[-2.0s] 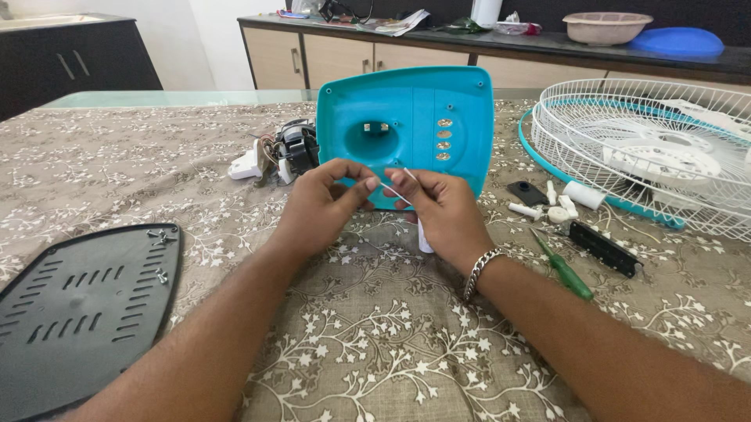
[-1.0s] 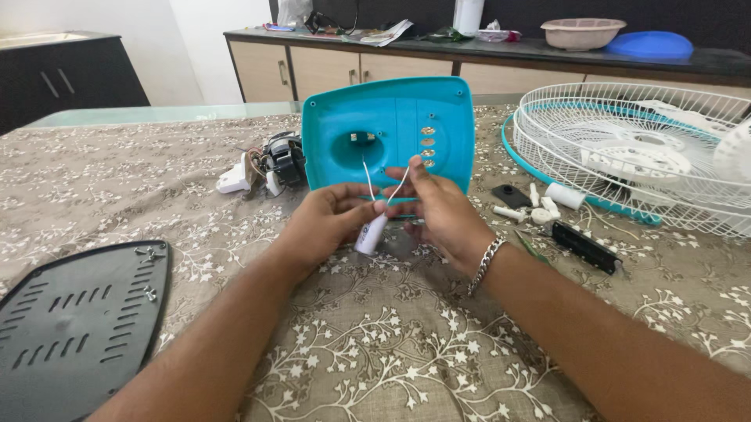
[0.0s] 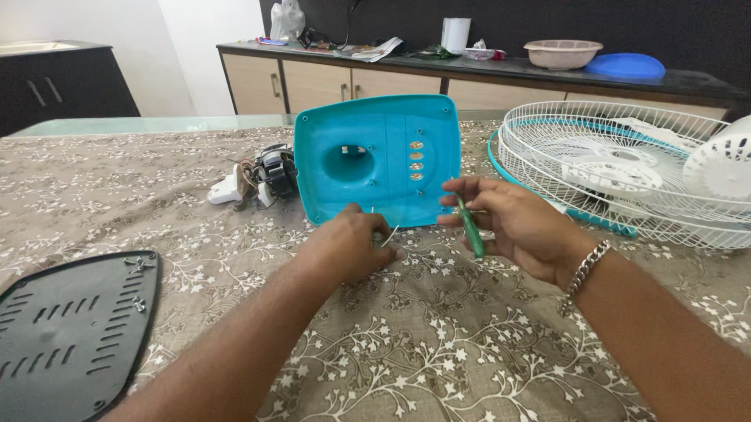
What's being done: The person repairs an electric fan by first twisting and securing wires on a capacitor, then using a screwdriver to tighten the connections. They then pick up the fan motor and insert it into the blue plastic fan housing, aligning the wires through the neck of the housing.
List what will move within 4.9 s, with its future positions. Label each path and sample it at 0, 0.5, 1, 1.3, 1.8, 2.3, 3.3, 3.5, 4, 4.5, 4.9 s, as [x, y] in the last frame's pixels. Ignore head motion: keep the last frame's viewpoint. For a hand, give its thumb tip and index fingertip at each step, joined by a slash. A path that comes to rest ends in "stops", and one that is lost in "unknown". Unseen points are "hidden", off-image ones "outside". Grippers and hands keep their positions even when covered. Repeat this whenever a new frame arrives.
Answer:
white cylindrical capacitor with two wires: [331, 271] [315, 278] [321, 280] stops
green-handled screwdriver: [469, 225] [439, 182] [404, 197] [398, 202] [397, 196] [396, 200] [410, 192] [404, 195] [396, 200] stops
left hand: [400, 258]/[383, 238] [363, 255]/[366, 245] [368, 257]/[367, 247] [368, 256]/[367, 245] [367, 255]/[367, 245] [367, 257]/[366, 246] [366, 252]/[363, 245] [364, 258]/[367, 242] [361, 258]/[359, 217] [361, 256]/[358, 219] [364, 257]/[361, 224]
right hand: [473, 201]/[450, 196] [405, 183]/[399, 169] [389, 214]/[394, 222] [385, 224]/[391, 228] [382, 222]/[394, 224] [382, 225]/[399, 228] [391, 208]/[397, 214] [385, 215]/[393, 222] [378, 226]/[392, 229] stops

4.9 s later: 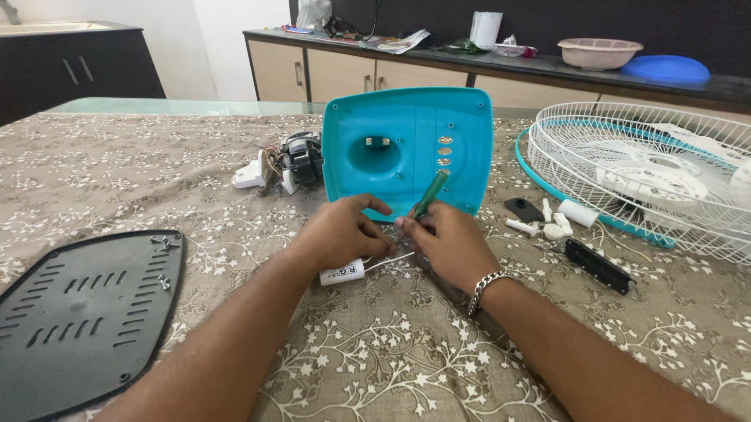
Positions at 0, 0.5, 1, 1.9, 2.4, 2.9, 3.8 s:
left hand: [384, 251]/[382, 217] [381, 250]/[379, 219] [400, 286]/[392, 265] [382, 250]/[381, 240] stops
right hand: [399, 221]/[414, 226] [398, 222]/[410, 223] [414, 206]/[422, 214] [397, 222]/[411, 223] [399, 220]/[409, 223] [400, 221]/[412, 223] [412, 211]/[428, 217]

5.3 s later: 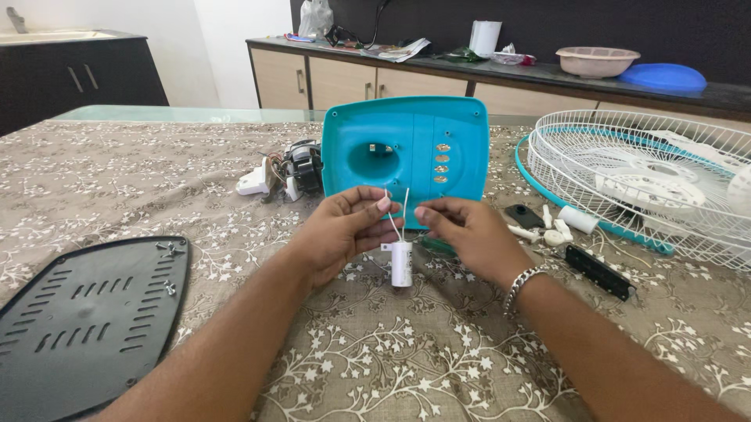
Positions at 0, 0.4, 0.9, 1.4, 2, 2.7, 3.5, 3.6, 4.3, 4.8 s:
white cylindrical capacitor with two wires: [401, 264] [396, 264] [381, 264] [381, 267] [408, 266] [404, 265] [384, 280] [385, 288] [391, 275] [395, 266]
left hand: [382, 203]/[386, 200] [382, 197]/[389, 198] [390, 200]/[397, 199] [392, 202]/[402, 199] [391, 203]/[399, 204] [392, 202]/[402, 195] [395, 206]/[399, 207] [396, 208]/[402, 210] [391, 195]/[397, 199] [384, 196]/[397, 195]
right hand: [422, 216]/[420, 216] [409, 211]/[398, 208] [413, 208]/[407, 209] [407, 211]/[400, 214] [421, 201]/[412, 203] [412, 206]/[405, 210] [410, 220]/[390, 226] [407, 221]/[387, 230] [410, 205]/[408, 203] [409, 201]/[404, 205]

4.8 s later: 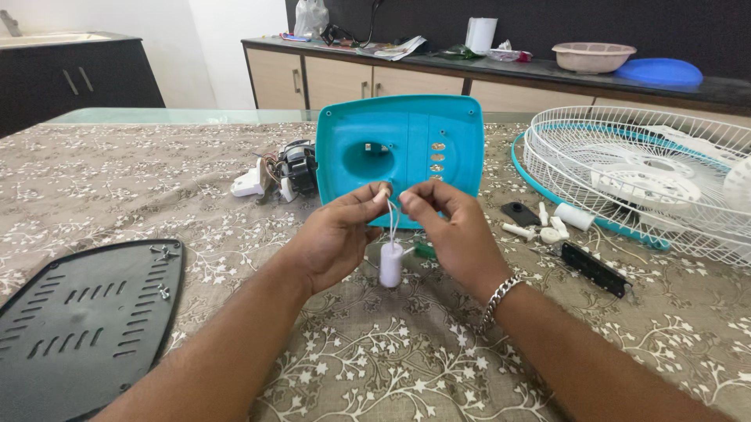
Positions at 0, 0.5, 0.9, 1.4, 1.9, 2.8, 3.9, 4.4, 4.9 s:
white cylindrical capacitor with two wires: [391, 265] [396, 265] [421, 272] [422, 231] [414, 256] hidden hidden hidden [563, 279]
left hand: [379, 194]/[392, 193] [382, 191]/[393, 198] [382, 191]/[396, 194] [367, 178]/[380, 178] [339, 166]/[356, 169] [339, 185]/[306, 175] unknown
right hand: [404, 199]/[399, 203] [395, 210]/[383, 218] [388, 213]/[389, 207] [385, 214]/[386, 215] [394, 211]/[384, 219] [459, 229]/[463, 227] [331, 214]/[349, 203] [318, 215]/[344, 205] [406, 190]/[426, 195]

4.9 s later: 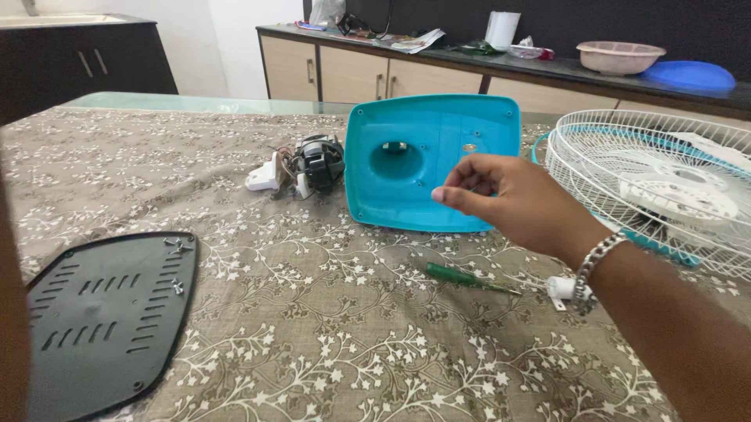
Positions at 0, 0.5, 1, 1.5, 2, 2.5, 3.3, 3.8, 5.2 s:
fan motor with white bracket and wires: [318, 165] [318, 165] [318, 165] [308, 159] [312, 160] [303, 179] [445, 237] [436, 242] [432, 237]
left hand: outside [324, 197]/[290, 152] [275, 163]/[271, 147] [279, 154]/[269, 167] [280, 139]/[273, 134] [254, 159]/[252, 133] [394, 210]/[388, 188] [371, 226]/[322, 172] [373, 199]/[354, 214]
right hand: [436, 199]/[455, 203] [449, 281]/[442, 261] [418, 240]/[439, 224] [341, 214]/[363, 218] [329, 220]/[346, 231] [345, 238]/[373, 190] [467, 217]/[437, 212] [432, 235]/[441, 213] [414, 246]/[447, 204]

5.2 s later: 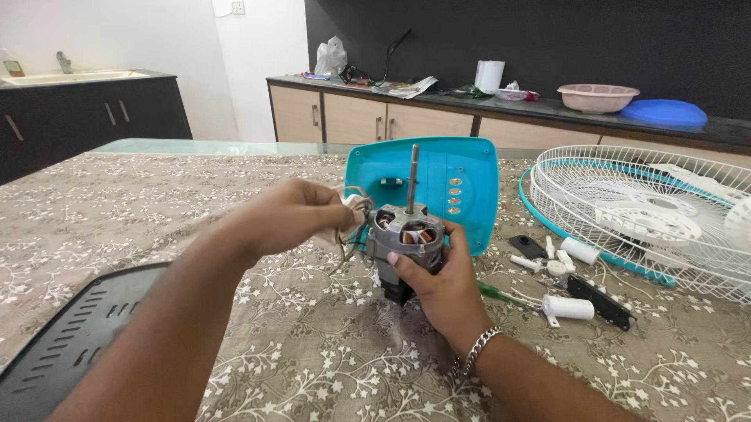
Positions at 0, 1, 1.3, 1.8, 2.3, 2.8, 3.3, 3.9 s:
fan motor with white bracket and wires: [406, 246] [422, 249] [416, 254] [411, 261] [395, 270] [398, 260] [399, 259] [418, 248]
left hand: [358, 217]/[345, 231] [348, 221]/[376, 225] [344, 221]/[373, 222] [329, 218]/[349, 209] [303, 197]/[314, 161] [354, 239]/[351, 227] [350, 205]/[335, 226] [366, 233]/[351, 231]
right hand: [393, 256]/[423, 221] [455, 220]/[399, 239] [448, 222]/[391, 241] [439, 231]/[389, 242] [401, 256]/[395, 241] [399, 257]/[412, 236] [395, 259]/[418, 229] [422, 241]/[439, 225]

